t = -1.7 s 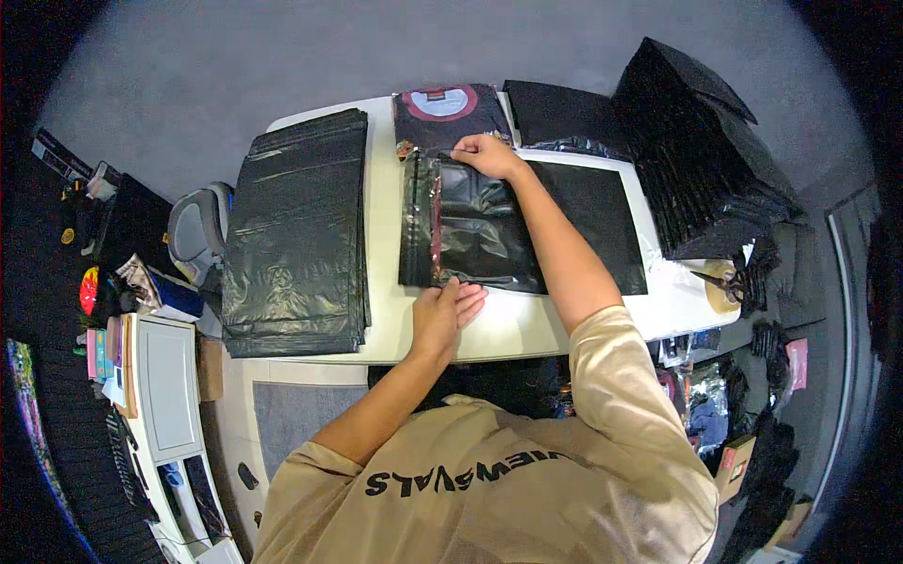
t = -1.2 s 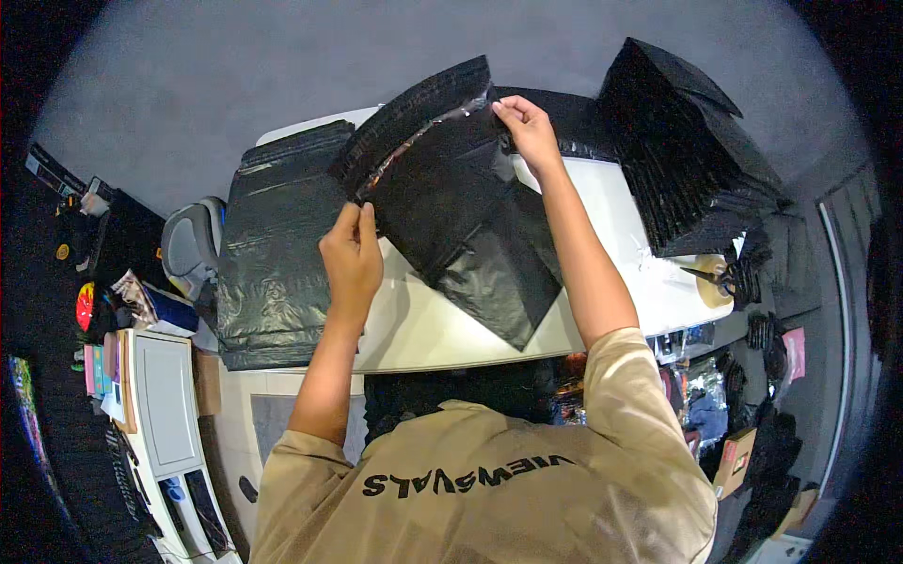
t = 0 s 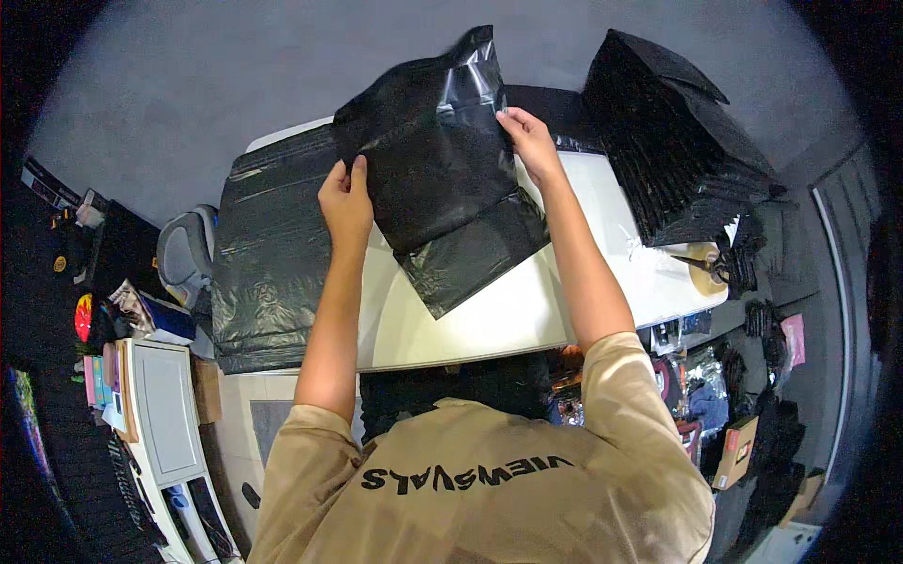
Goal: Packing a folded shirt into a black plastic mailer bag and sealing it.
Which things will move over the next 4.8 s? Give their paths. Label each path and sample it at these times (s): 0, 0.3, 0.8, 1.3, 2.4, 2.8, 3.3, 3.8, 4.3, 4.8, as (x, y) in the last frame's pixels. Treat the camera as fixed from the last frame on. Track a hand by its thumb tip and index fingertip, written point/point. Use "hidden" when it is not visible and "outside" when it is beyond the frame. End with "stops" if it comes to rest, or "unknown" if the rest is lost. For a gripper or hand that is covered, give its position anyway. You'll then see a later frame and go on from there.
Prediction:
black plastic mailer bag with shirt inside: (442, 176) (436, 157) (450, 124) (464, 138) (466, 242) (459, 238) (462, 218) (460, 229) (461, 231) (486, 203)
left hand: (361, 153)/(363, 173) (348, 138)/(348, 173) (337, 95)/(349, 114) (279, 88)/(289, 129) (388, 193)/(376, 175) (395, 159)/(371, 144) (381, 143)/(362, 132) (387, 266)/(370, 239) (394, 262)/(380, 240) (409, 230)/(435, 221)
right hand: (498, 112)/(492, 116) (511, 105)/(508, 110) (557, 77)/(551, 80) (621, 81)/(610, 82) (524, 186)/(532, 197) (502, 150)/(512, 162) (523, 134)/(534, 133) (542, 240)/(546, 256) (532, 208)/(537, 215) (495, 118)/(513, 118)

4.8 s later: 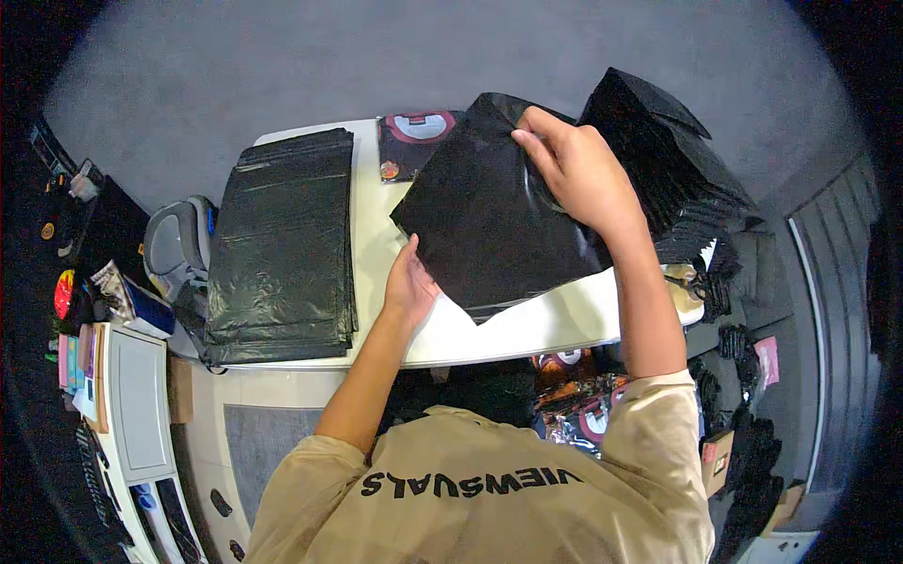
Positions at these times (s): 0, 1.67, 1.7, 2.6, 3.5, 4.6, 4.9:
black plastic mailer bag with shirt inside: (494, 211) (461, 262) (458, 260) (452, 223) (448, 235) (456, 245) (465, 260)
left hand: (414, 235)/(435, 230) (388, 196)/(374, 171) (383, 190)/(368, 165) (465, 263)/(450, 224) (423, 259)/(410, 225) (380, 334)/(379, 330) (389, 356)/(388, 346)
right hand: (518, 134)/(530, 136) (519, 183)/(540, 172) (520, 177)/(541, 167) (452, 257)/(454, 216) (484, 257)/(490, 226) (532, 324)/(536, 319) (526, 354)/(532, 341)

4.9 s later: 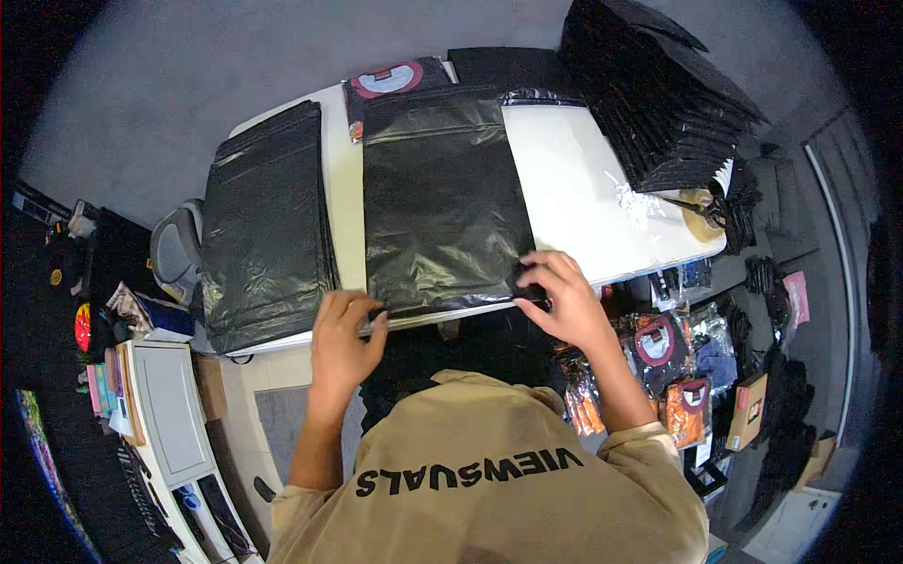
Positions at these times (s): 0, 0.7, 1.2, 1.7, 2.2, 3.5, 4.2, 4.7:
left hand: (376, 317)/(372, 308) (443, 178)/(420, 146) (434, 170)/(417, 141) (401, 171)/(394, 146) (439, 243)/(437, 204) (606, 212)/(609, 203) (610, 207)/(612, 203) (464, 163)/(458, 193)
right hand: (524, 299)/(529, 285) (443, 179)/(457, 143) (438, 172)/(451, 134) (461, 161)/(481, 134) (465, 226)/(479, 184) (616, 240)/(624, 217) (614, 241)/(621, 226) (568, 212)/(572, 187)

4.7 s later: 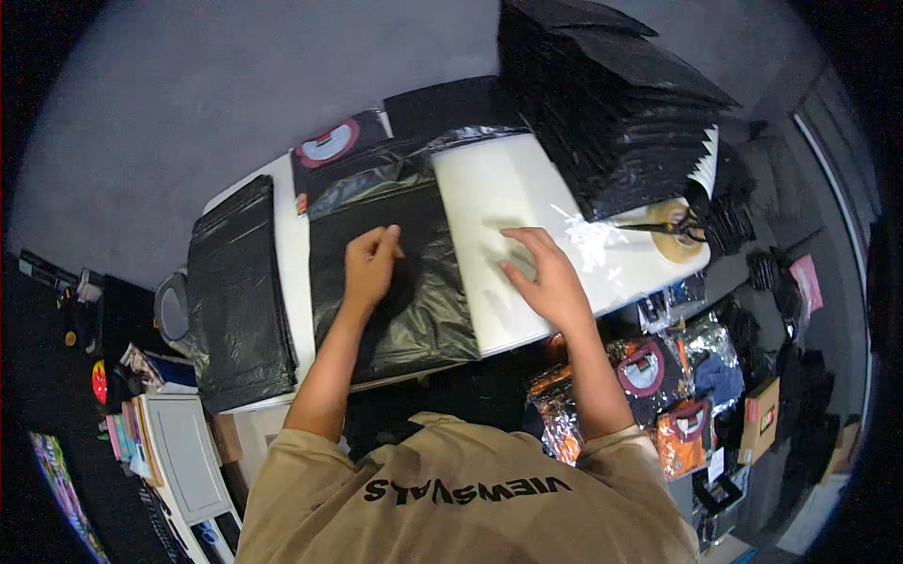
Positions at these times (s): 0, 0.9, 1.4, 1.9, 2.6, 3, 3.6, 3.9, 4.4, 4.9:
left hand: (394, 227)/(394, 257) (320, 204)/(316, 201) (322, 204)/(314, 202) (320, 206)/(306, 187) (321, 200)/(311, 191) (317, 196)/(309, 190) (311, 212)/(306, 204) (309, 232)/(316, 225) (315, 240)/(322, 239) (319, 246)/(322, 239)
right hand: (505, 262)/(509, 233) (436, 161)/(446, 150) (440, 167)/(448, 139) (448, 177)/(443, 146) (455, 182)/(442, 171) (446, 177)/(436, 160) (446, 179)/(445, 168) (458, 189)/(444, 184) (453, 194)/(441, 183) (458, 201)/(441, 179)

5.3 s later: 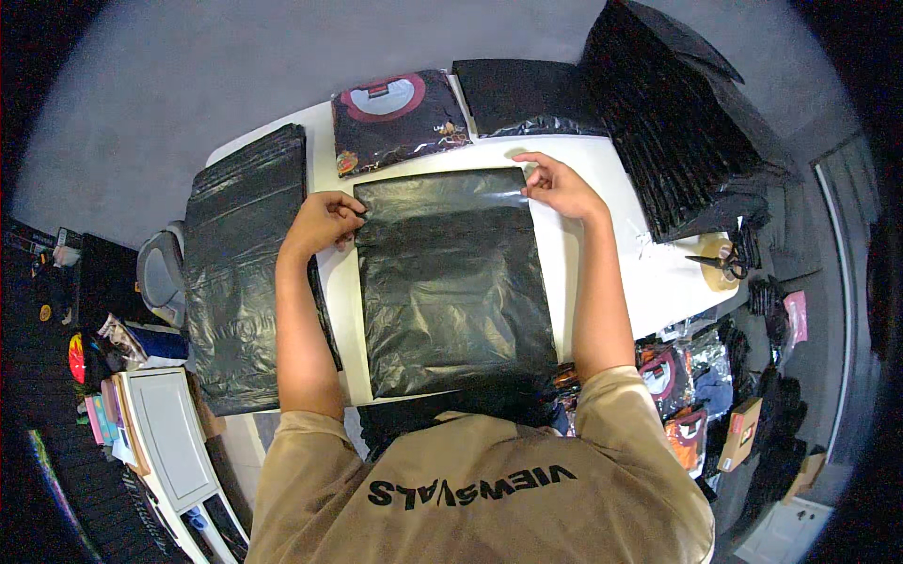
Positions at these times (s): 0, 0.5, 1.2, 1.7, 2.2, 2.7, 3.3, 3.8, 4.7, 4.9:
left hand: (359, 221)/(359, 213) (360, 224)/(360, 214) (360, 226)/(360, 215) (352, 200)/(348, 200) (447, 205)/(434, 168) (431, 214)/(405, 179) (491, 207)/(470, 171) (423, 205)/(398, 174) (402, 199)/(373, 175) (409, 198)/(386, 172)
right hand: (525, 196)/(512, 161) (527, 196)/(512, 161) (528, 195)/(515, 159) (531, 185)/(523, 160) (439, 212)/(439, 168) (439, 216)/(450, 171) (463, 211)/(464, 167) (466, 203)/(483, 164) (459, 202)/(481, 163) (403, 210)/(408, 172)

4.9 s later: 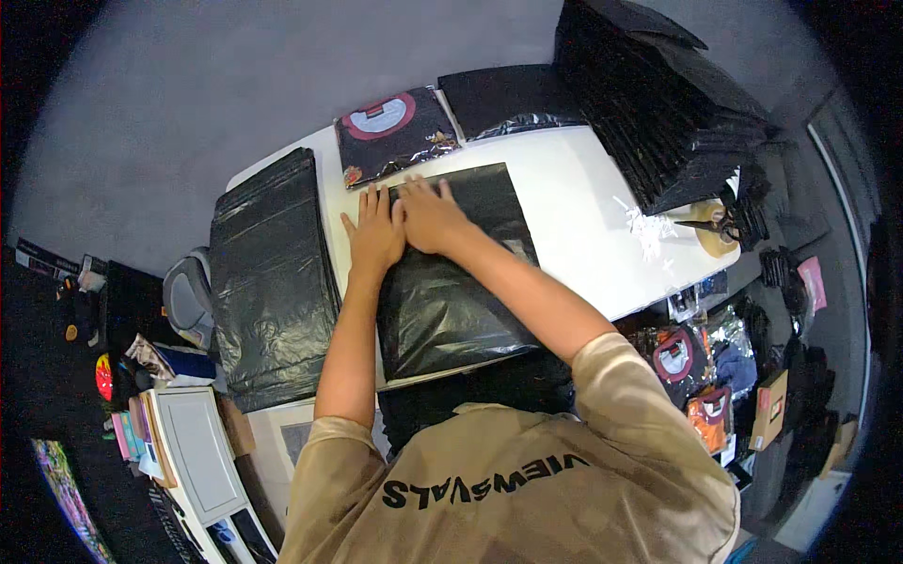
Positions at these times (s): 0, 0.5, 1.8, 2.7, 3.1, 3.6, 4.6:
left hand: (402, 206)/(380, 187) (391, 210)/(369, 192) (612, 236)/(613, 221) (447, 200)/(441, 200) (430, 207)/(403, 183) (392, 218)/(361, 194) (443, 344)/(417, 296)
right hand: (398, 218)/(399, 184) (459, 203)/(468, 168) (630, 258)/(629, 242) (461, 224)/(463, 207) (443, 209)/(446, 176) (480, 197)/(487, 165) (477, 316)/(483, 267)

